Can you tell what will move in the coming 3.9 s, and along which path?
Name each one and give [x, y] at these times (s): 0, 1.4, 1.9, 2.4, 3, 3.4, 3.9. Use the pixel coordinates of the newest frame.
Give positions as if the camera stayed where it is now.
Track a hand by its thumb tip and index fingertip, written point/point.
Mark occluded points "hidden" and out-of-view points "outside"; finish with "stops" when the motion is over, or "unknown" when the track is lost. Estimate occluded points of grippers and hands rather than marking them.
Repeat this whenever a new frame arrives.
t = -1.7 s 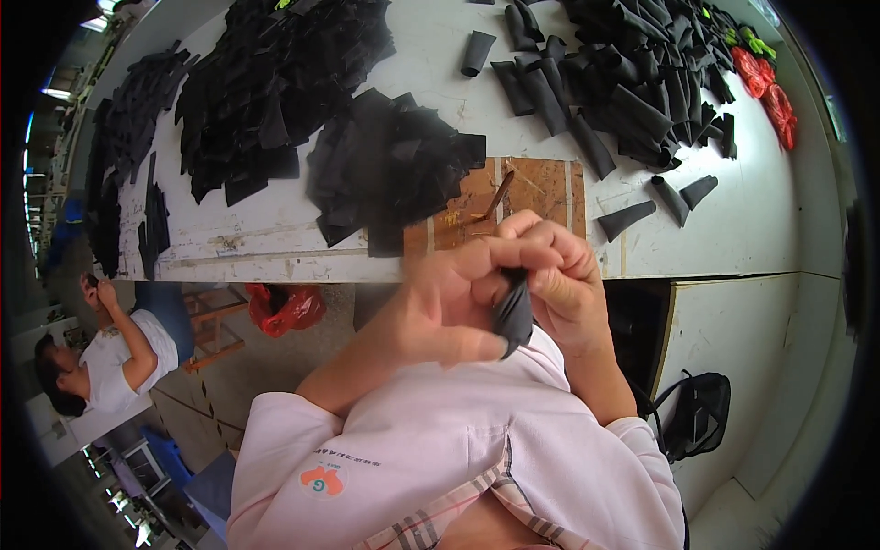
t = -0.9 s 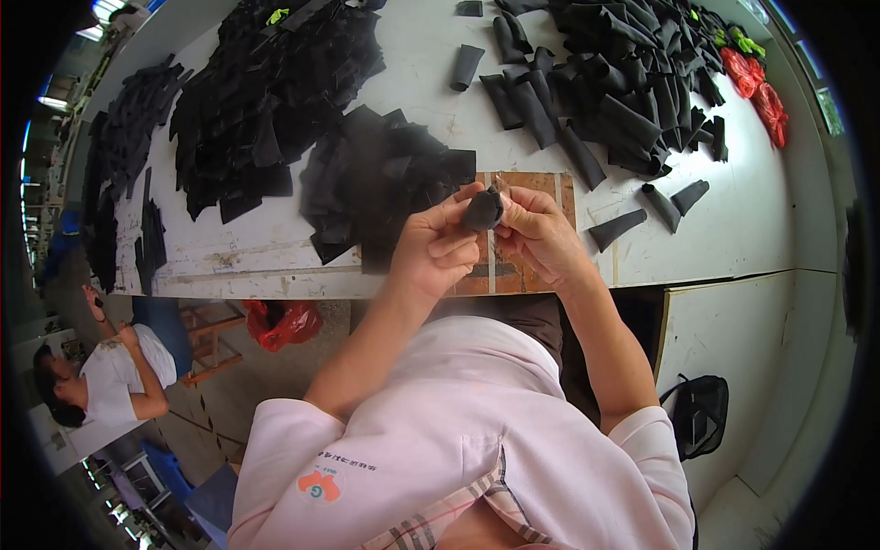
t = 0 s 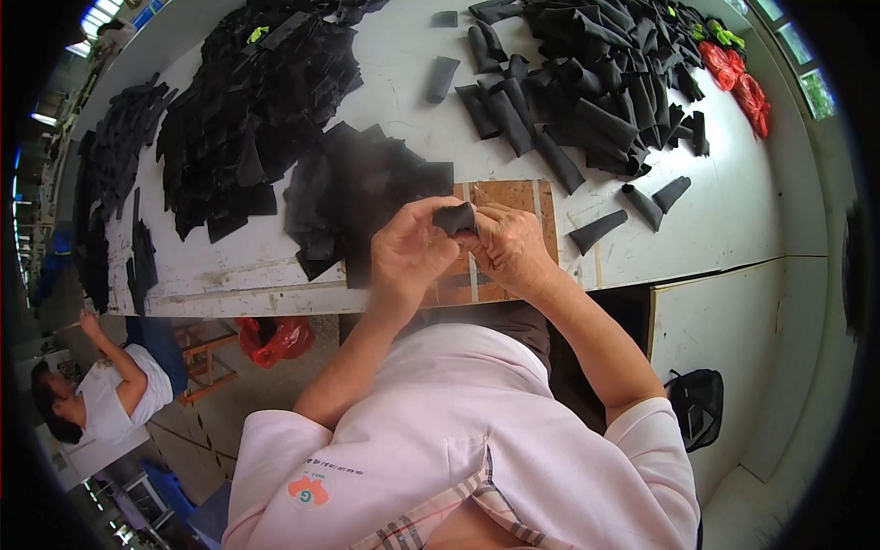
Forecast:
black fabric sleeve: hidden hidden hidden [453, 266] [483, 269] [482, 269] [450, 268]
left hand: [453, 226]/[458, 213] [407, 197]/[415, 197] [350, 162]/[344, 158] [416, 320]/[424, 316] [412, 294]/[431, 268] [428, 283]/[434, 274] [449, 283]/[446, 279]
right hand: [448, 261]/[468, 235] [454, 258]/[475, 247] [504, 220]/[491, 234] [429, 286]/[420, 281] [475, 256]/[444, 274] [464, 251]/[454, 269] [450, 285]/[462, 276]

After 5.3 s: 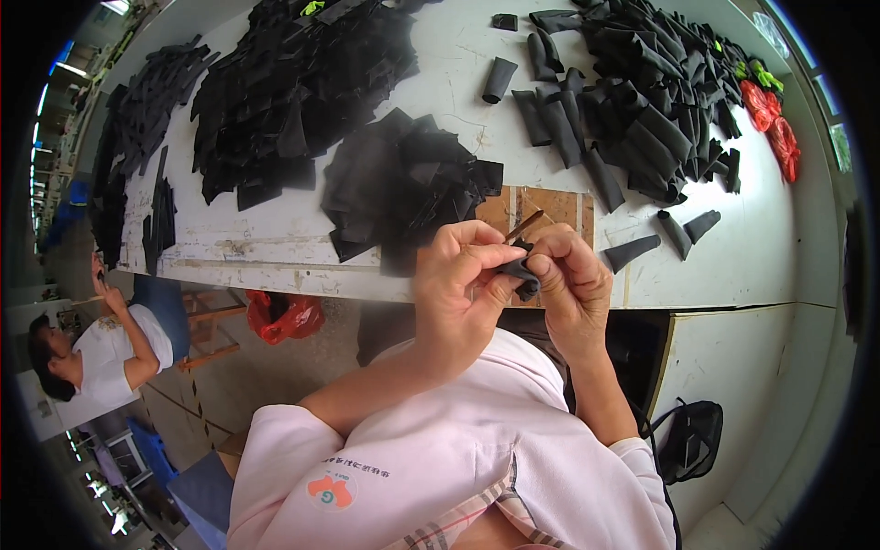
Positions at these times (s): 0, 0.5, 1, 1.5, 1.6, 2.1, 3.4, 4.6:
black fabric sleeve: [520, 271] [524, 222] [515, 231] [519, 226] [535, 232] [509, 218] [503, 225] [524, 219]
left hand: [518, 274]/[519, 251] [493, 204]/[523, 184] [494, 208]/[499, 182] [508, 220]/[509, 185] [517, 222]/[518, 201] [498, 224]/[490, 223] [479, 223]/[473, 225] [547, 236]/[548, 224]
right hand: [530, 256]/[533, 264] [547, 204]/[539, 227] [529, 201]/[522, 228] [537, 199]/[530, 226] [542, 196]/[531, 219] [510, 253]/[533, 228] [508, 241]/[515, 239] [510, 247]/[514, 241]

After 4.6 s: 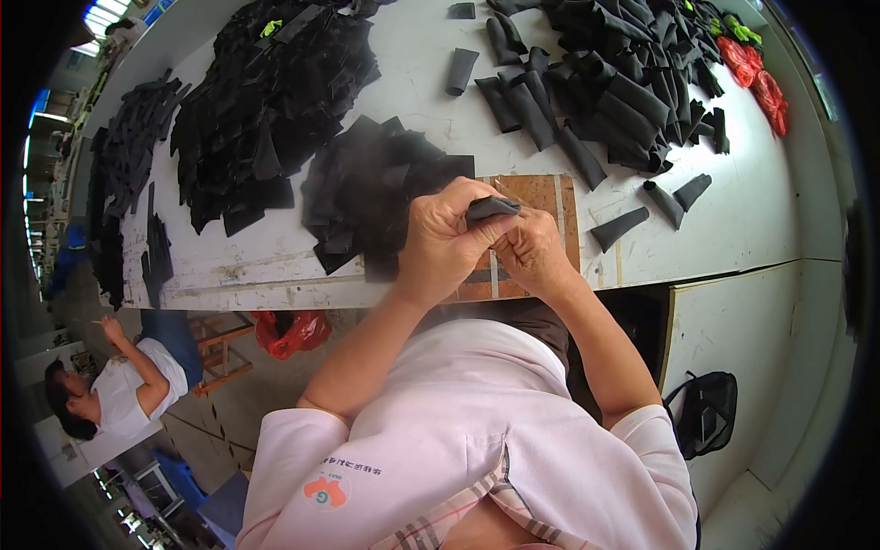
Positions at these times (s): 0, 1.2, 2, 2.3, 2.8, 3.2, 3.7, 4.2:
black fabric sleeve: [491, 210] [463, 213] hidden hidden hidden hidden hidden hidden
black fabric sleeve: hidden hidden hidden hidden hidden hidden [474, 298] [490, 292]
left hand: [514, 226]/[513, 214] [420, 204]/[432, 199] outside outside [346, 233]/[387, 239] [367, 198]/[361, 213] [455, 286]/[453, 286] [472, 290]/[472, 288]
right hand: [483, 241]/[487, 234] [471, 238]/[494, 238] [634, 119]/[584, 126] [579, 214]/[554, 232] [574, 219]/[556, 237] [568, 225]/[553, 242] [457, 308]/[460, 290] [496, 290]/[503, 285]

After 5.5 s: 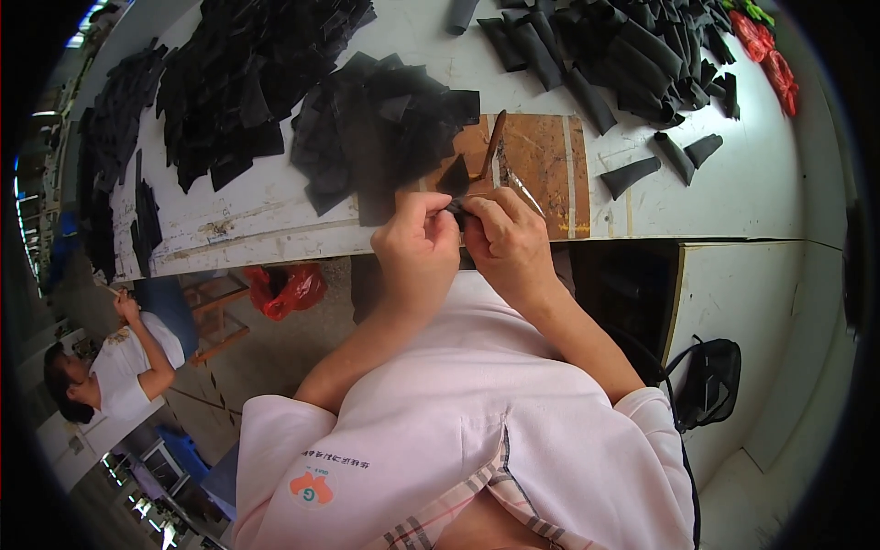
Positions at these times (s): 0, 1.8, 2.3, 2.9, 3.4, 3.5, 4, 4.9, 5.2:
black fabric sleeve: [455, 195] [480, 197] [487, 134] [483, 127] [454, 119] [456, 124] [482, 131] [510, 135] [539, 148]
left hand: [449, 211]/[449, 205] [463, 181]/[471, 164] [455, 120]/[473, 100] [459, 131]/[471, 117] [424, 121]/[447, 90] [422, 124]/[449, 96] [482, 145]/[486, 117] [520, 166]/[510, 153] [524, 138]/[512, 135]
right hand: [472, 218]/[474, 205] [506, 177]/[514, 191] [513, 105]/[507, 144] [500, 101]/[497, 139] [489, 105]/[491, 138] [480, 111]/[487, 139] [499, 135]/[508, 134] [487, 175]/[498, 177] [483, 176]/[489, 177]

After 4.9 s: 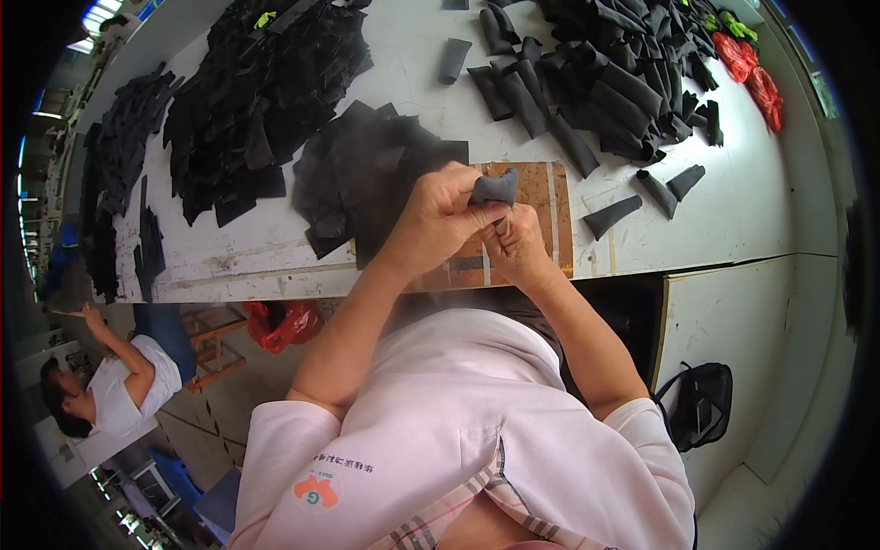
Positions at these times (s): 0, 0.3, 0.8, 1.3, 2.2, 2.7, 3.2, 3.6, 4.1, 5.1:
black fabric sleeve: [494, 188] [519, 201] [502, 206] [470, 188] hidden hidden hidden hidden hidden hidden
black fabric sleeve: hidden hidden hidden hidden [385, 236] [436, 281] [442, 284] [431, 238] [436, 244] [478, 228]
left hand: [501, 218]/[493, 206] [502, 196]/[493, 192] [486, 189]/[494, 172] [428, 177]/[439, 173] [384, 222]/[386, 219] [408, 242]/[421, 240] [422, 275]/[422, 269] [438, 263]/[433, 256] [427, 265]/[427, 248] [457, 209]/[458, 195]
right hand: [473, 225]/[483, 227] [470, 226]/[475, 227] [473, 219]/[486, 214] [481, 213]/[493, 218] [438, 262]/[418, 245] [456, 289]/[468, 272] [452, 291]/[460, 273] [450, 267]/[456, 252] [450, 260]/[451, 264] [495, 191]/[508, 207]

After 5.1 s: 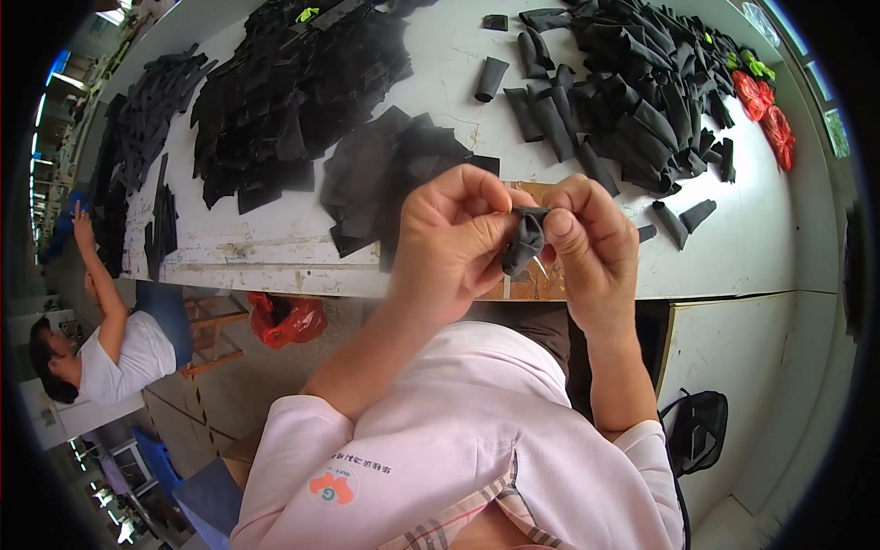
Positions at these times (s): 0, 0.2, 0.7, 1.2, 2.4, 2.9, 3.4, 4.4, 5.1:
black fabric sleeve: [525, 239] [513, 200] [511, 222] [509, 222] [505, 206] [534, 217] [495, 207] [512, 212] hidden
left hand: [510, 219]/[513, 206] [493, 179]/[517, 160] [496, 203]/[502, 186] [492, 214]/[494, 189] [522, 210]/[520, 200] [546, 213]/[541, 201] [437, 180]/[445, 181] [503, 188]/[497, 192] [380, 123]/[374, 123]
right hand: [544, 206]/[552, 223] [543, 172]/[533, 202] [522, 197]/[516, 220] [519, 200]/[506, 220] [513, 236]/[517, 230] [512, 237]/[514, 236] [498, 236]/[514, 237] [503, 235]/[516, 234] [550, 233]/[543, 246]

